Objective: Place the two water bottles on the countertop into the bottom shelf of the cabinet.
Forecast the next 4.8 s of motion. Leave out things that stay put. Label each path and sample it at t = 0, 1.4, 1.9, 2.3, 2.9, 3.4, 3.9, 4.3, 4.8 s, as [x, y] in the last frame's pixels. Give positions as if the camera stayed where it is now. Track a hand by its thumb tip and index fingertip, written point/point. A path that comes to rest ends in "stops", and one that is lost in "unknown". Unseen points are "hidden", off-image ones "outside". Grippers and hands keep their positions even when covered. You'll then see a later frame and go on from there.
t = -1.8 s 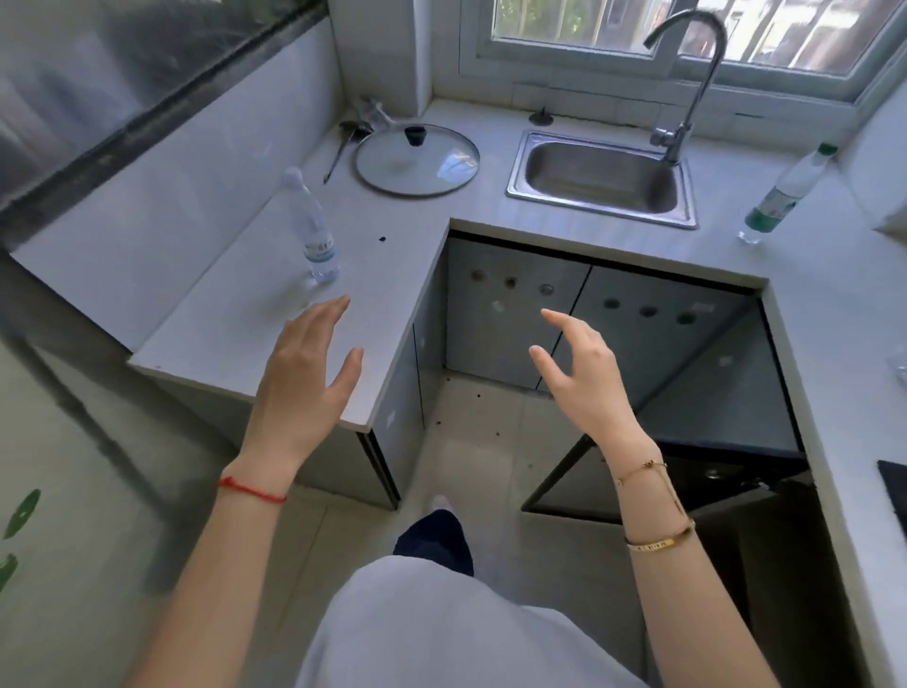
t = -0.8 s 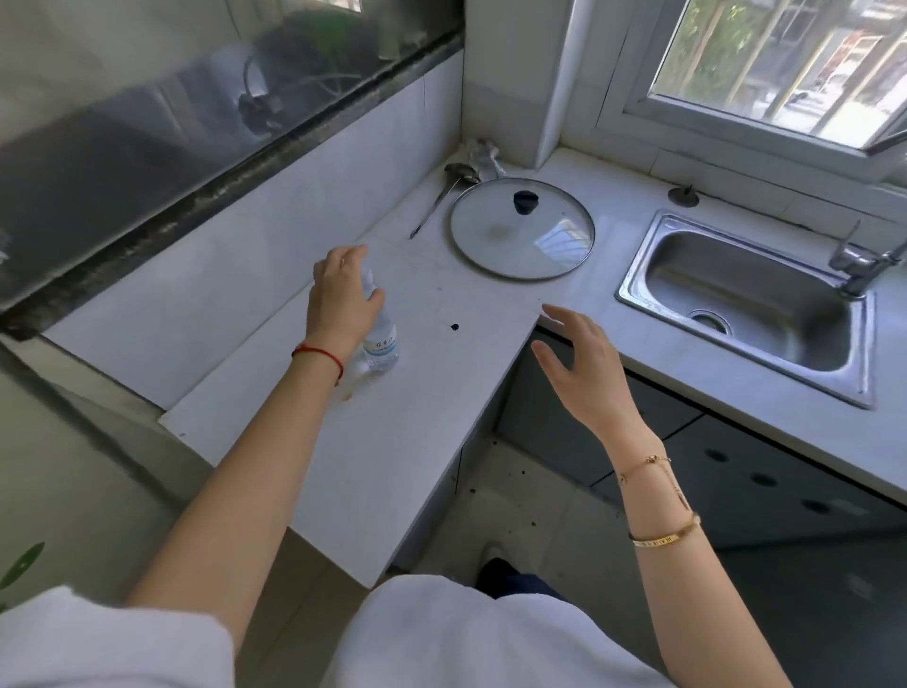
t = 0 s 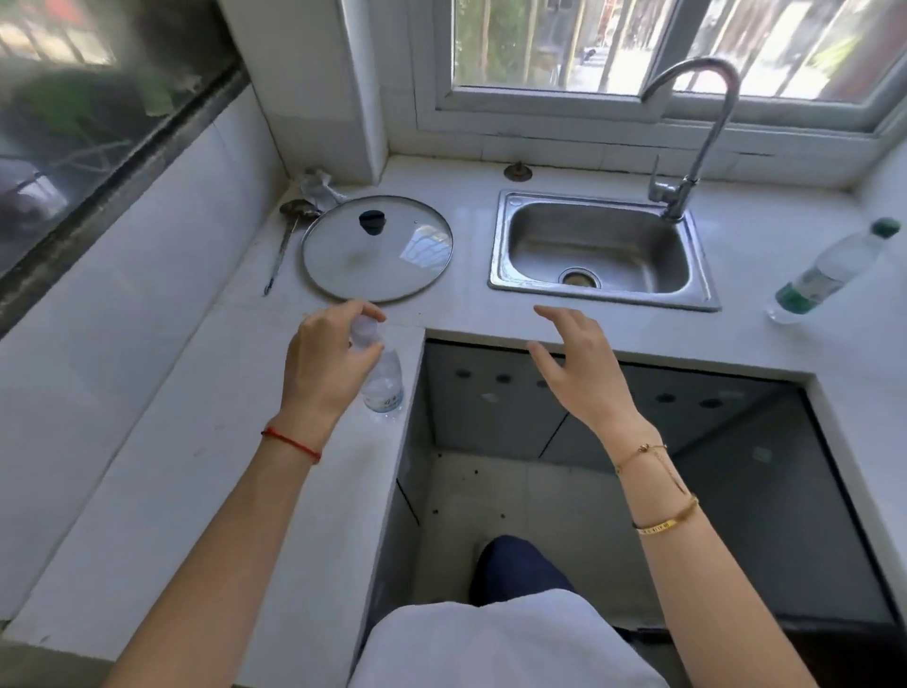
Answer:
clear water bottle with pale cap and blue label: [377, 369] [714, 257] [725, 277] [700, 361] [776, 589] outside outside outside outside
green-capped water bottle: [828, 274] [832, 271] [812, 334] [761, 449] outside outside outside outside outside
left hand: [379, 344]/[382, 320] [752, 220]/[772, 204] [745, 251]/[777, 237] [732, 333]/[765, 331] [824, 589]/[877, 606] outside outside outside outside
right hand: [533, 342]/[538, 308] [875, 245]/[883, 230] [842, 316]/[864, 307] [795, 444]/[831, 441] outside outside outside outside outside

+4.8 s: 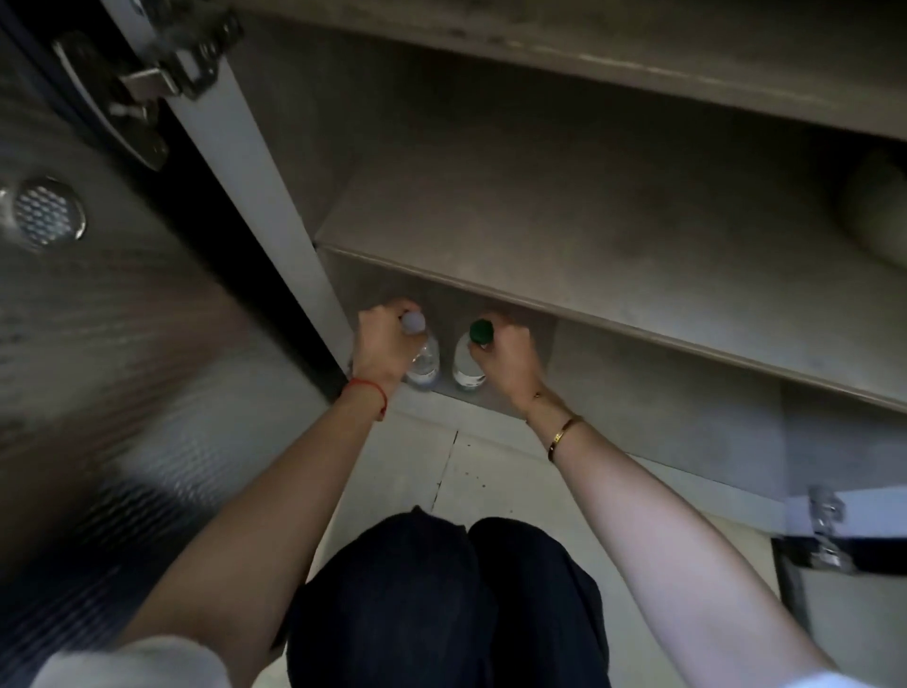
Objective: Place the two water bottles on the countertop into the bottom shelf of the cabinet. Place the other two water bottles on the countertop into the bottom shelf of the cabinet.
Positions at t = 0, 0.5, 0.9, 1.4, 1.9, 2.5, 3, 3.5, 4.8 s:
right hand: [473, 345]/[478, 326] [459, 339]/[470, 317] [474, 371]/[487, 337] unknown

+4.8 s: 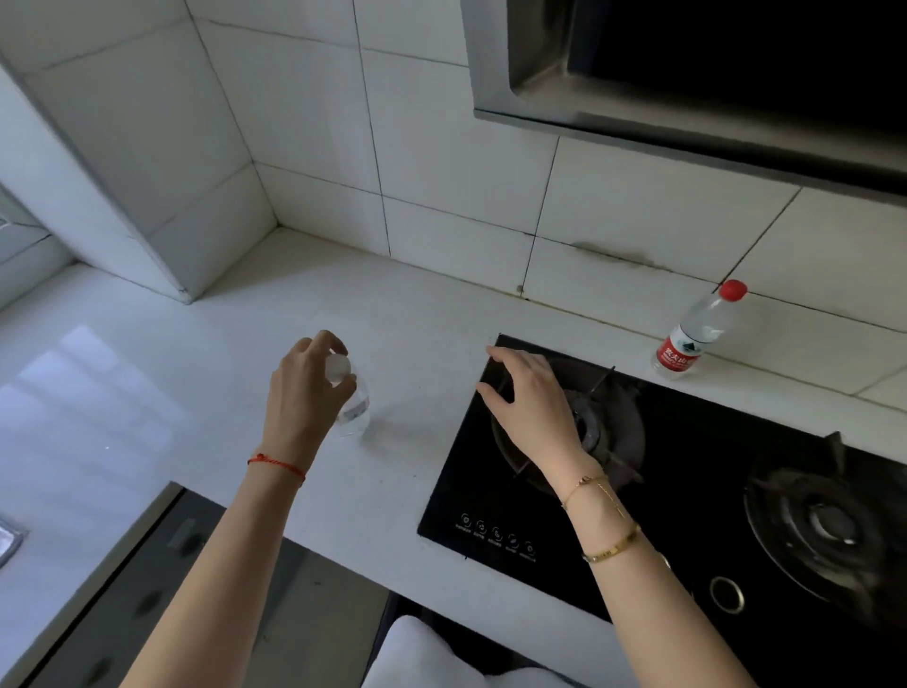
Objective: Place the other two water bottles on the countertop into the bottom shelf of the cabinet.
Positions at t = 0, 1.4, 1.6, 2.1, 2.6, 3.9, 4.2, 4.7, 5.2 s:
white-capped water bottle with red and white label: [349, 396] [565, 403] [559, 413] [556, 487] outside [522, 599] [513, 573] [520, 559] [517, 560]
red-capped water bottle with red label: [696, 332] [669, 343] [668, 359] [682, 488] outside [547, 605] [538, 580] [543, 564] [545, 564]
left hand: [347, 379]/[340, 358] [654, 387]/[656, 361] [657, 412]/[660, 386] [677, 590]/[685, 561] outside [541, 660]/[545, 648] [524, 628]/[531, 619] [531, 610]/[536, 602] [525, 629]/[529, 605]
right hand: [482, 382]/[492, 345] [723, 316]/[725, 306] [734, 340]/[742, 331] [822, 550]/[828, 528] outside [565, 668]/[570, 656] [556, 636]/[558, 623] [555, 615]/[558, 602] [559, 645]/[568, 621]

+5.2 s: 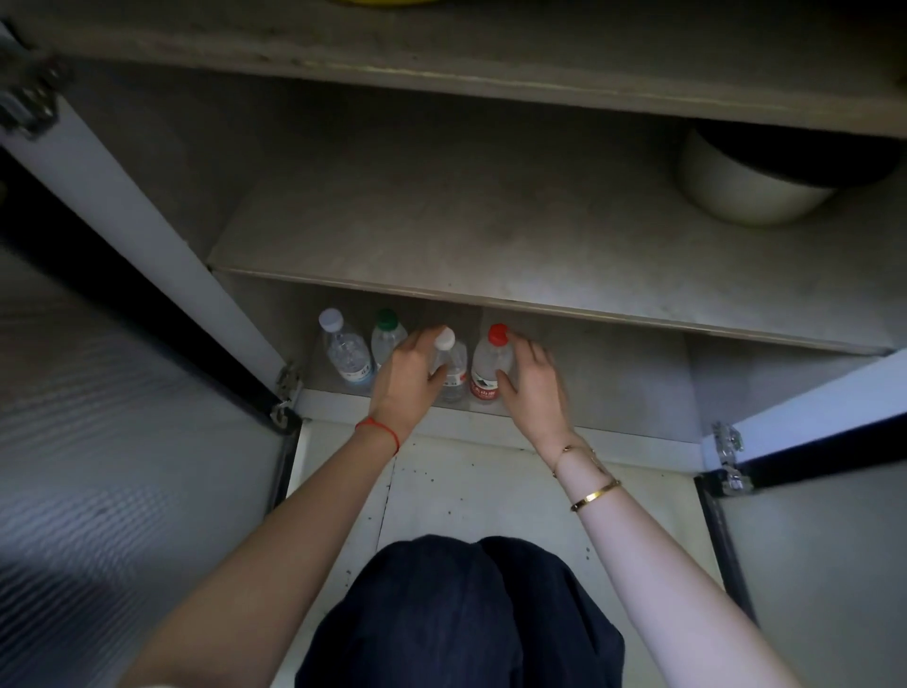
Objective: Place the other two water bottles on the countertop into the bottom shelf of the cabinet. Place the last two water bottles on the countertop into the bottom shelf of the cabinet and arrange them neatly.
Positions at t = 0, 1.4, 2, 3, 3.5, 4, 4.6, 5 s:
white-capped water bottle with red and white label: [451, 365] [418, 360] stops
red-capped water bottle with red label: [490, 365] [460, 362] stops

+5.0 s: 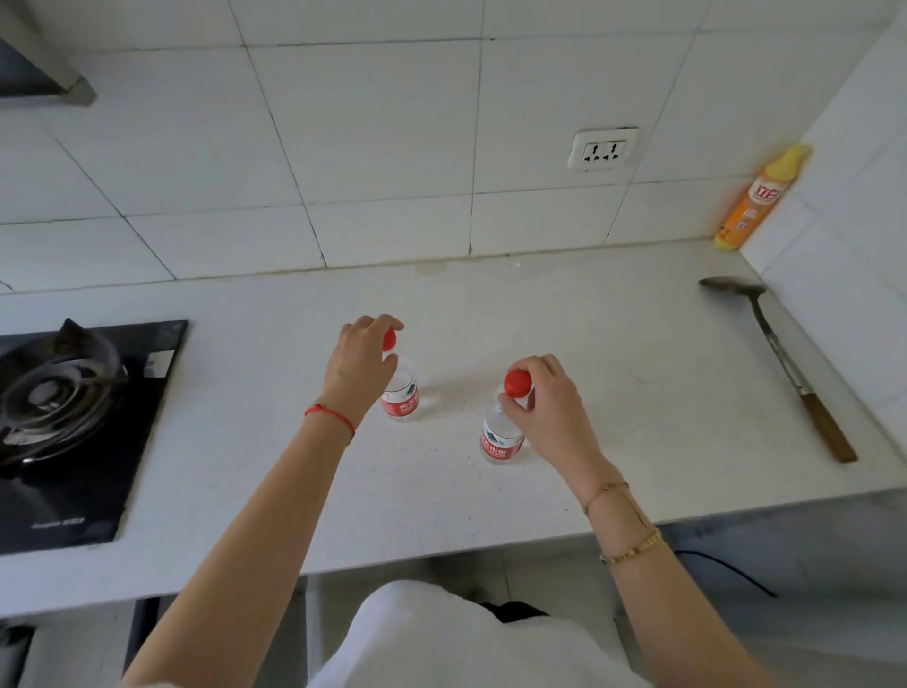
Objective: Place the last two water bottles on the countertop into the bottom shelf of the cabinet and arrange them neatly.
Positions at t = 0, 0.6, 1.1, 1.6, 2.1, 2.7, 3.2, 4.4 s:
red-capped water bottle with red label: [398, 380] [378, 421] [330, 664] outside hidden hidden outside [104, 614]
red-capped water bottle with red label: [505, 420] [499, 432] [470, 574] outside outside outside outside [118, 618]
left hand: [388, 357]/[398, 327] [356, 408]/[374, 377] outside/[292, 640] outside unknown
right hand: [506, 398]/[512, 380] [500, 413]/[503, 393] [467, 571]/[463, 543] outside outside outside outside [134, 605]/[135, 594]

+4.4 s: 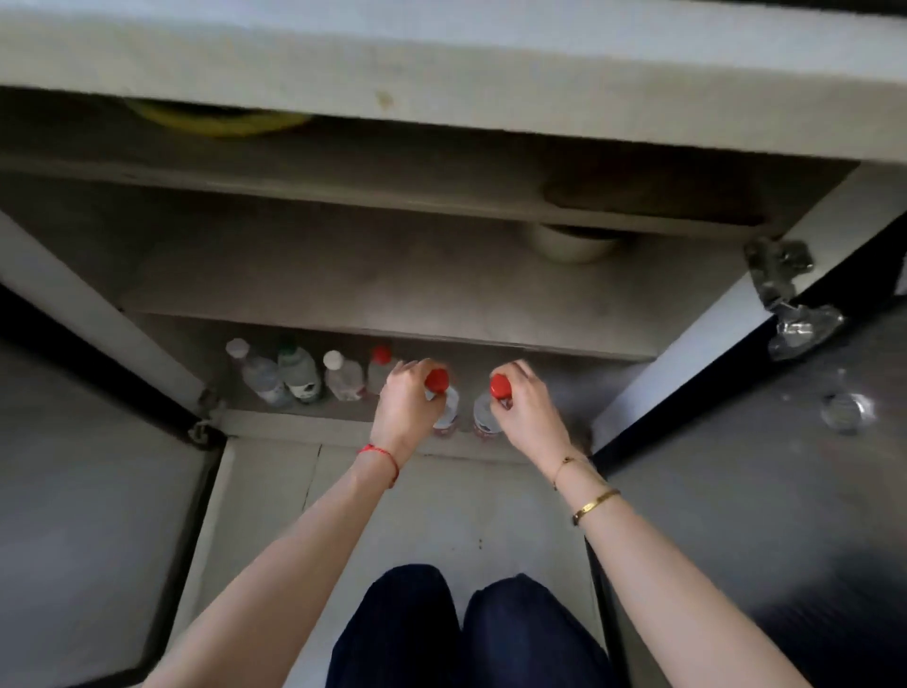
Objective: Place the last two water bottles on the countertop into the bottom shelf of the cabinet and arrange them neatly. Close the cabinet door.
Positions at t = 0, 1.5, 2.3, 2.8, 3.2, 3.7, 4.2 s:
red-capped water bottle with red label: [444, 404] [443, 390] [419, 424] stops
red-capped water bottle with red label: [489, 409] [477, 393] [455, 436] stops
gray cabinet door with black frame: [85, 504] [85, 504] [85, 504] [85, 504] [85, 504] [85, 504] outside
left hand: [429, 399]/[442, 375] [441, 379]/[442, 347] [355, 461]/[347, 421] [241, 508]/[218, 461] outside outside outside
right hand: [496, 400]/[495, 385] [484, 378]/[492, 349] [474, 427]/[483, 388] [361, 416]/[364, 364] outside unknown

